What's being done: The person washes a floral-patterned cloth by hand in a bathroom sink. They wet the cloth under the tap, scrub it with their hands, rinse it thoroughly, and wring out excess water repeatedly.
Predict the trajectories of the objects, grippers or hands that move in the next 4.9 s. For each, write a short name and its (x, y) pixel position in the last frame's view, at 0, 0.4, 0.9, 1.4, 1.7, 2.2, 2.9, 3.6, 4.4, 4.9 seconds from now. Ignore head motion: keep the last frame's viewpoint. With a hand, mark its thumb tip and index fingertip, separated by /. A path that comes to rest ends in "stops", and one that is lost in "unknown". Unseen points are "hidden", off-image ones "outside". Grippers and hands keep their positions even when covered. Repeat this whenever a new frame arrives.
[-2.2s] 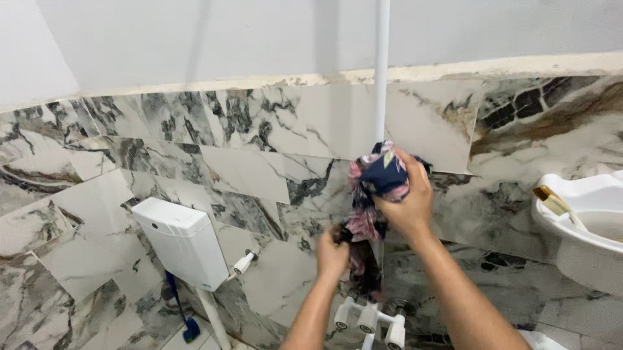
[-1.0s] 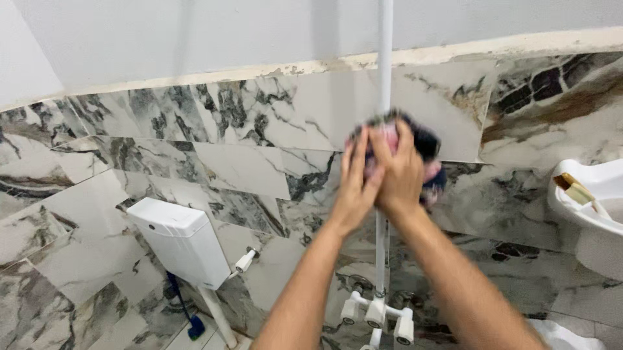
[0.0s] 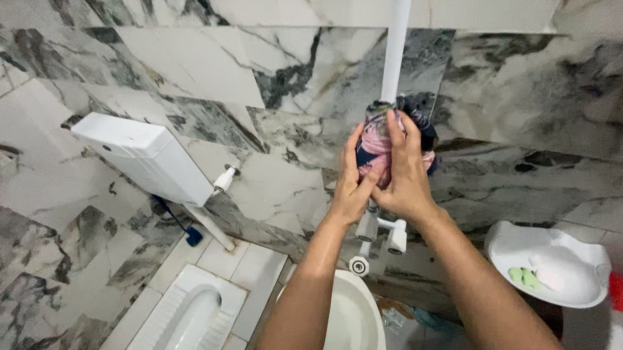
navy and pink floral cloth: (391, 144) (379, 199) (374, 219) (376, 218) (377, 230) (374, 233) (300, 233) outside outside outside
left hand: (380, 164)/(359, 125) (373, 211)/(354, 181) (369, 228)/(353, 204) (382, 228)/(359, 201) (356, 240)/(347, 218) (357, 233)/(348, 214) (287, 223)/(280, 207) outside outside outside
right hand: (368, 172)/(393, 112) (360, 223)/(387, 172) (358, 231)/(380, 203) (374, 222)/(386, 196) (358, 248)/(368, 208) (357, 243)/(359, 213) (294, 250)/(298, 199) outside/(78, 289) outside outside

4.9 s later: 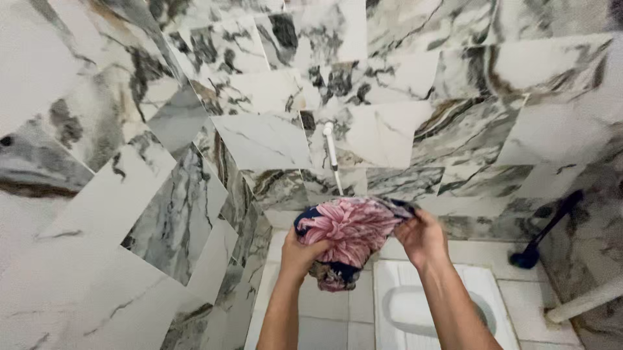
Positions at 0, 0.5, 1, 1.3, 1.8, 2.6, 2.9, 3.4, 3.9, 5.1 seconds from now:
navy and pink floral cloth: (347, 236) (356, 265) (378, 313) (392, 336) (401, 345) (396, 338) (402, 343) (402, 339) (418, 334) outside
left hand: (331, 244)/(317, 223) (344, 273)/(334, 262) (387, 319)/(366, 313) outside outside outside outside outside (432, 343)/(394, 342) outside
right hand: (418, 210)/(408, 209) (401, 226)/(394, 223) (374, 276)/(371, 260) (385, 312)/(373, 288) (387, 322)/(379, 296) (374, 311)/(373, 286) (376, 317)/(366, 292) (387, 311)/(376, 292) (410, 290)/(406, 288) (395, 305)/(389, 301)

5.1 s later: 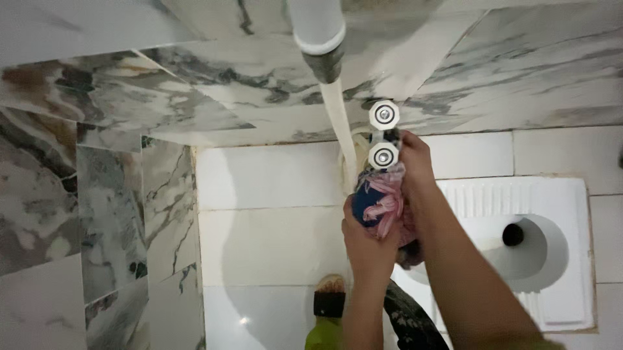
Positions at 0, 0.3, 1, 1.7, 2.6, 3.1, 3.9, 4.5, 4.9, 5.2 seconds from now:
navy and pink floral cloth: (384, 206) (379, 206) (405, 210) (422, 207) (366, 182) (365, 184) (363, 171) (367, 169) (369, 162) (372, 157)
left hand: (398, 221)/(352, 194) (385, 231)/(350, 194) (410, 229)/(369, 192) (404, 235)/(380, 186) (364, 216)/(344, 171) (369, 214)/(342, 174) (361, 201)/(346, 156) (368, 195)/(342, 150) (362, 193)/(354, 146) (372, 190)/(352, 146)
right hand: (394, 141)/(390, 132) (399, 168)/(406, 146) (415, 158)/(411, 144) (473, 188)/(492, 179) (374, 152)/(406, 112) (368, 136)/(399, 92) (370, 130)/(384, 85) (374, 118)/(390, 69) (404, 116)/(412, 90) (405, 100)/(390, 78)

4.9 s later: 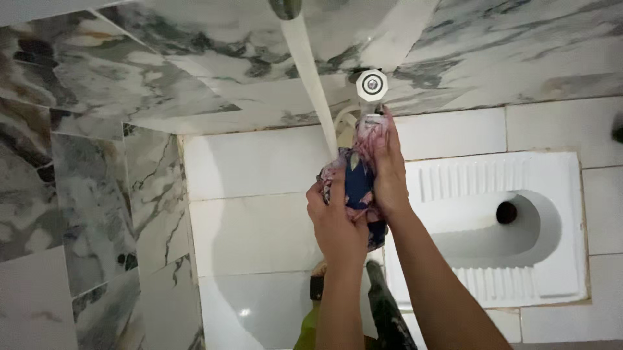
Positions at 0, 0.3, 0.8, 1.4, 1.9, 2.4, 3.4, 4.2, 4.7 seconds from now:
navy and pink floral cloth: (357, 182) (360, 175) (354, 183) (362, 201) (368, 212) (386, 223) (486, 297) (493, 314) (469, 290)
left hand: (358, 213)/(339, 169) (366, 208)/(337, 169) (363, 212)/(337, 177) (373, 218)/(347, 171) (372, 232)/(349, 195) (389, 243)/(368, 207) (492, 323)/(453, 269) (495, 324)/(446, 280) (476, 309)/(420, 271)
right hand: (381, 131)/(384, 105) (380, 114)/(362, 96) (375, 143)/(348, 141) (377, 187)/(364, 154) (368, 185)/(378, 153) (398, 187)/(414, 145) (501, 255)/(504, 211) (479, 247)/(479, 216) (458, 230)/(451, 187)

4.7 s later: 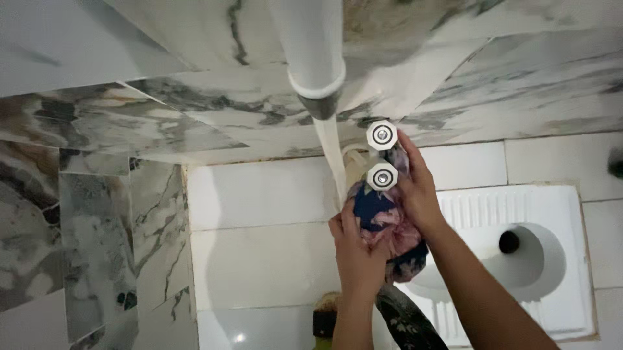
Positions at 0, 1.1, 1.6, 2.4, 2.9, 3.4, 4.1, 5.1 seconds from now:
navy and pink floral cloth: (387, 222) (351, 193) (369, 204) (325, 192) (355, 204) (385, 231) (376, 237) (420, 227)
left hand: (388, 234)/(353, 197) (359, 214)/(323, 184) (366, 229)/(337, 189) (332, 230)/(296, 191) (360, 243)/(320, 194) (390, 259)/(362, 209) (375, 273)/(359, 225) (376, 268)/(385, 192)
right hand: (395, 176)/(400, 139) (349, 144)/(353, 143) (396, 158)/(384, 147) (325, 118)/(324, 92) (360, 122)/(362, 127) (385, 167)/(387, 157) (386, 169)/(389, 163) (582, 124)/outside

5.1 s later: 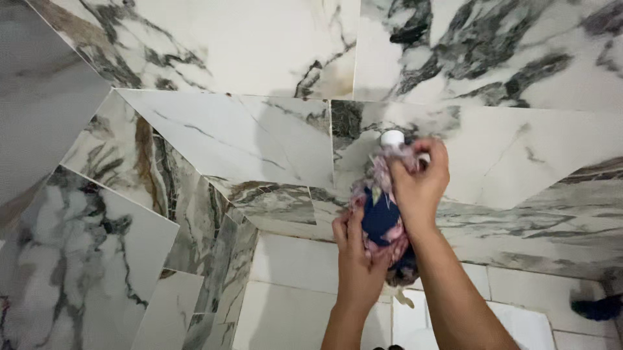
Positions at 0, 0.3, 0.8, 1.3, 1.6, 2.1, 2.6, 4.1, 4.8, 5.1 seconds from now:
navy and pink floral cloth: (385, 214) (384, 205) (341, 173) (375, 166) (456, 193) (604, 271) outside outside outside outside
left hand: (388, 250)/(362, 206) (382, 234)/(362, 190) (328, 181)/(308, 145) (346, 162)/(343, 139) (424, 189)/(423, 164) (571, 251)/(571, 231) outside outside outside outside
right hand: (395, 159)/(412, 150) (404, 148)/(406, 151) (386, 154)/(384, 142) (458, 123)/(431, 130) (586, 160)/(557, 163) outside outside outside outside outside

